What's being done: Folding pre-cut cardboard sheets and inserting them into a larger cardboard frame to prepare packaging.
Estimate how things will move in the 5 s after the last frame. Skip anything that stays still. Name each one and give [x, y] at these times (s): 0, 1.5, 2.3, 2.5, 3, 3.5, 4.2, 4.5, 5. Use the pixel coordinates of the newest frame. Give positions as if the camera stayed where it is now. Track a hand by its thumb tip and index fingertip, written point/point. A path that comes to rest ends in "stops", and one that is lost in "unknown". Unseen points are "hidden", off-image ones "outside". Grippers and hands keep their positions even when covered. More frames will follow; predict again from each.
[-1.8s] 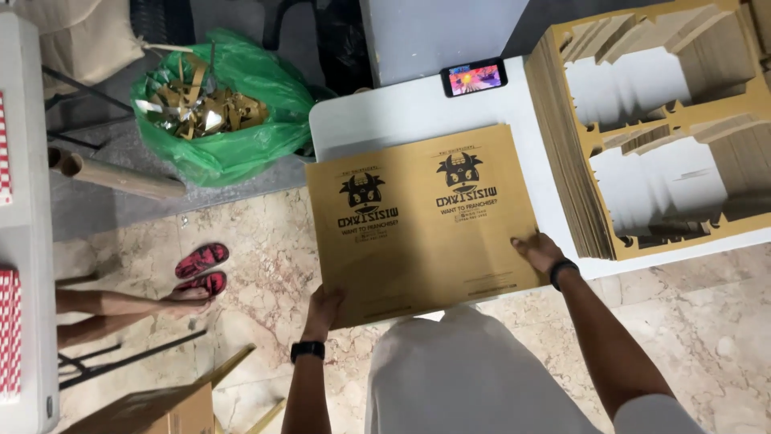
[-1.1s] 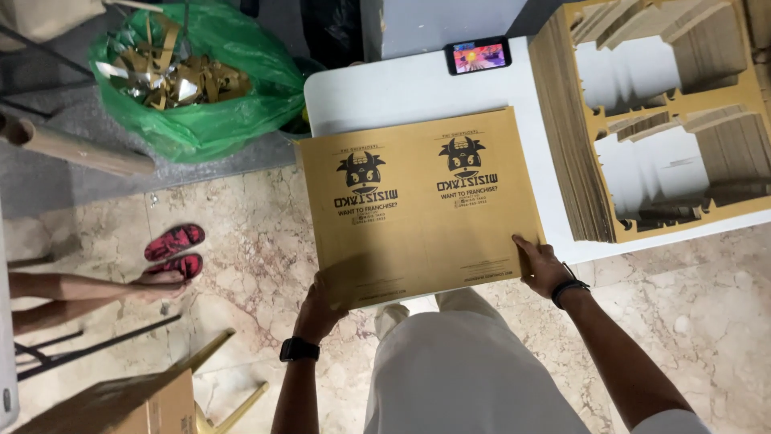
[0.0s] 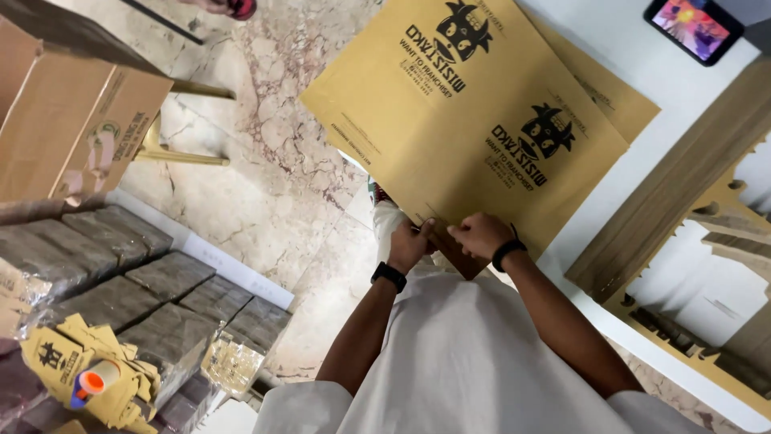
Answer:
bunch of printed pre-cut cardboard sheets: [464, 118] [448, 128] [448, 125] [449, 127] [454, 123] [453, 119] [452, 122] [447, 116] [457, 112]
left hand: [439, 215]/[427, 224] [416, 228]/[415, 225] [422, 233]/[424, 230] [425, 235]/[428, 233] [311, 139]/[300, 129] [320, 113]/[298, 96] [427, 223]/[424, 230] [432, 223]/[427, 228] [441, 220]/[428, 221]
right hand: [450, 228]/[459, 244] [579, 118]/[585, 101] [599, 139]/[614, 126] [591, 147]/[607, 137] [594, 147]/[611, 135] [595, 147]/[614, 136] [596, 146]/[611, 136] [584, 154]/[620, 128] [433, 230]/[455, 243]

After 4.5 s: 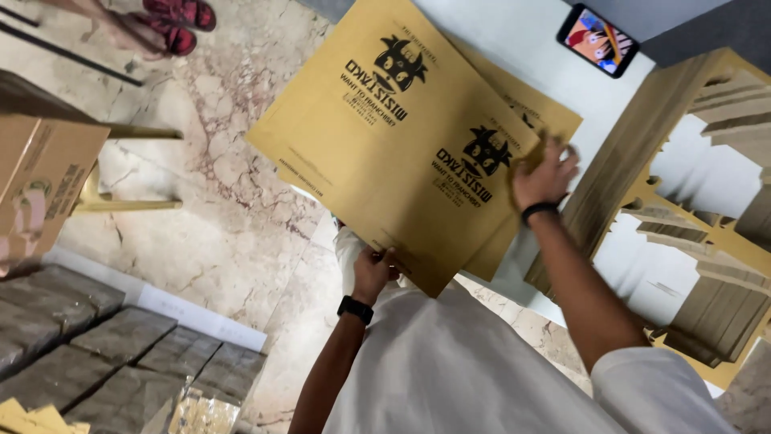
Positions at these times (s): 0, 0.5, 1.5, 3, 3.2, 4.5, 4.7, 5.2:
bunch of printed pre-cut cardboard sheets: [395, 142] [403, 139] [401, 144] [439, 155] [446, 160] [436, 151] [432, 147] [429, 147]
left hand: [395, 246]/[390, 251] [401, 244]/[390, 246] [390, 257]/[397, 267] [430, 279]/[483, 232] [426, 272]/[481, 229] [432, 273]/[477, 228] [428, 274]/[477, 227] [425, 271]/[476, 230]
right hand: [524, 166]/[551, 140] [395, 255]/[418, 265] [392, 239]/[410, 243] [441, 285]/[415, 286] [447, 285]/[424, 293] [435, 283]/[409, 280] [434, 274]/[417, 275] [417, 273]/[410, 283]

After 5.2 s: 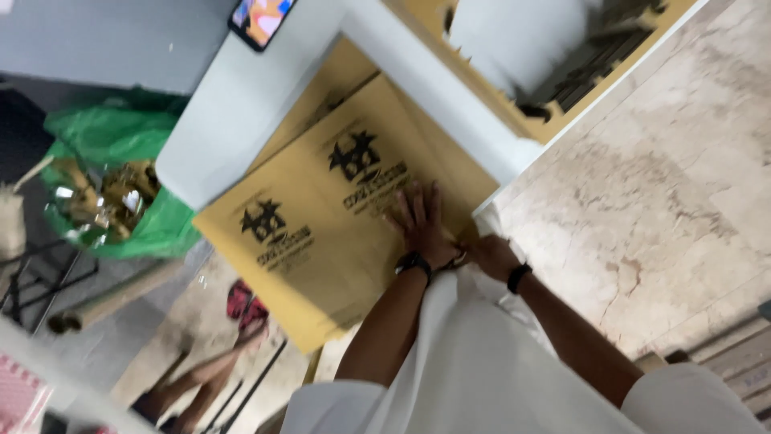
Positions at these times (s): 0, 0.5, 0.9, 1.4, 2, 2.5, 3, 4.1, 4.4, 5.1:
bunch of printed pre-cut cardboard sheets: [341, 215] [334, 227] [337, 230] [338, 221] [333, 228] [338, 232] [338, 233] [335, 228] stops
left hand: [461, 256]/[435, 189] [453, 253]/[436, 187] [455, 258]/[434, 189] [453, 243]/[434, 187] [450, 250]/[431, 185] [375, 220]/[332, 199] [370, 208]/[323, 196] [384, 136]/[318, 137] [377, 139]/[315, 139] [383, 120]/[318, 138]
right hand: [467, 253]/[477, 260] [464, 242]/[472, 262] [467, 257]/[476, 264] [459, 250]/[471, 267] [475, 239]/[492, 259] [411, 154]/[418, 123] [399, 126]/[416, 109] [406, 123]/[412, 118] [402, 123]/[412, 122] [399, 110]/[405, 100]

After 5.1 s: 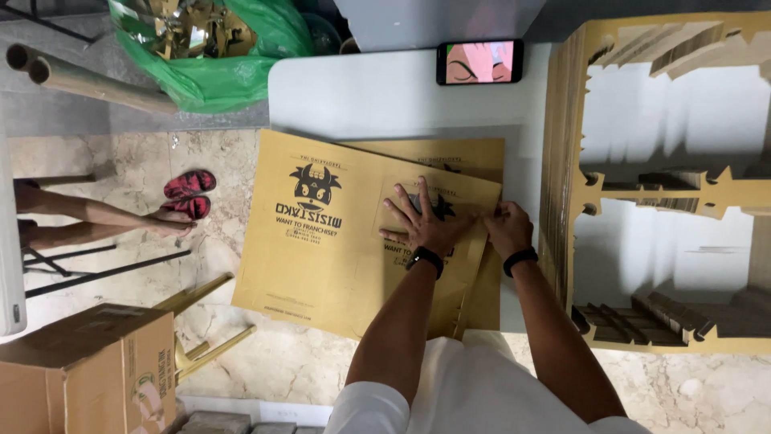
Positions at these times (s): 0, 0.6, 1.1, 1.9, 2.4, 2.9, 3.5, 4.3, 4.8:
left hand: [476, 214]/[420, 175] [478, 212]/[418, 175] [458, 209]/[417, 173] [447, 220]/[422, 182] [457, 291]/[452, 225] stops
right hand: [487, 214]/[494, 209] [486, 210]/[495, 210] [461, 210]/[478, 214] [443, 222]/[460, 218] [482, 223]/[465, 224] [472, 216]/[463, 245] [485, 222]/[466, 226] [484, 224]/[476, 237] [489, 217]/[470, 223]

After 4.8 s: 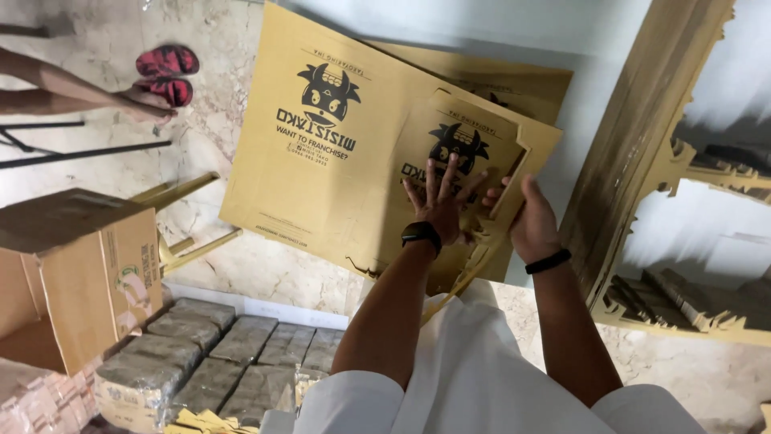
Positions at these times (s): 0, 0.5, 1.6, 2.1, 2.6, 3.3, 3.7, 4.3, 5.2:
bunch of printed pre-cut cardboard sheets: [383, 166] [376, 167] [370, 186] [366, 178] [363, 175] [365, 166] [363, 170] [369, 164] [359, 165]
left hand: [468, 242]/[483, 173] [464, 239]/[479, 179] [454, 243]/[477, 186] [453, 244]/[476, 188] [453, 236]/[475, 186] [449, 230]/[477, 207] [437, 153]/[450, 123] [423, 103]/[426, 73] [415, 111]/[421, 88]
right hand: [534, 175]/[506, 176] [486, 236]/[514, 229] [462, 270]/[495, 266] [452, 277]/[470, 268] [449, 274]/[468, 271] [460, 266]/[473, 261] [467, 251]/[473, 244] [415, 115]/[406, 146] [406, 150]/[400, 178]

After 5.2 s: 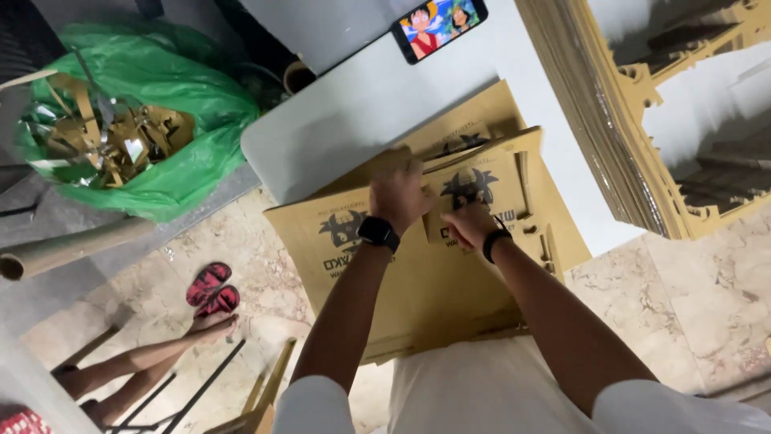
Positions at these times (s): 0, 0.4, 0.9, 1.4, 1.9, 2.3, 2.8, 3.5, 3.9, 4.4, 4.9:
bunch of printed pre-cut cardboard sheets: [416, 251] [415, 246] [417, 255] [424, 276] [423, 275] [423, 255] [422, 277] [420, 236] [427, 249] [435, 259] [431, 259]
left hand: [424, 183]/[417, 166] [434, 222]/[421, 210] [408, 260]/[405, 253] [436, 259]/[439, 277] [423, 282]/[422, 276] [410, 233]/[404, 249] [415, 276]/[417, 286] [436, 243]/[431, 243] [443, 336]/[439, 334] [450, 337]/[442, 323] [451, 336]/[446, 326]
right hand: [439, 213]/[452, 235] [436, 246]/[456, 260] [445, 251]/[465, 255] [440, 244]/[458, 260] [439, 263]/[466, 275] [431, 262]/[464, 273] [457, 284]/[469, 290] [448, 309]/[472, 310] [450, 312]/[475, 314] [463, 324]/[497, 330] [464, 316]/[484, 316]

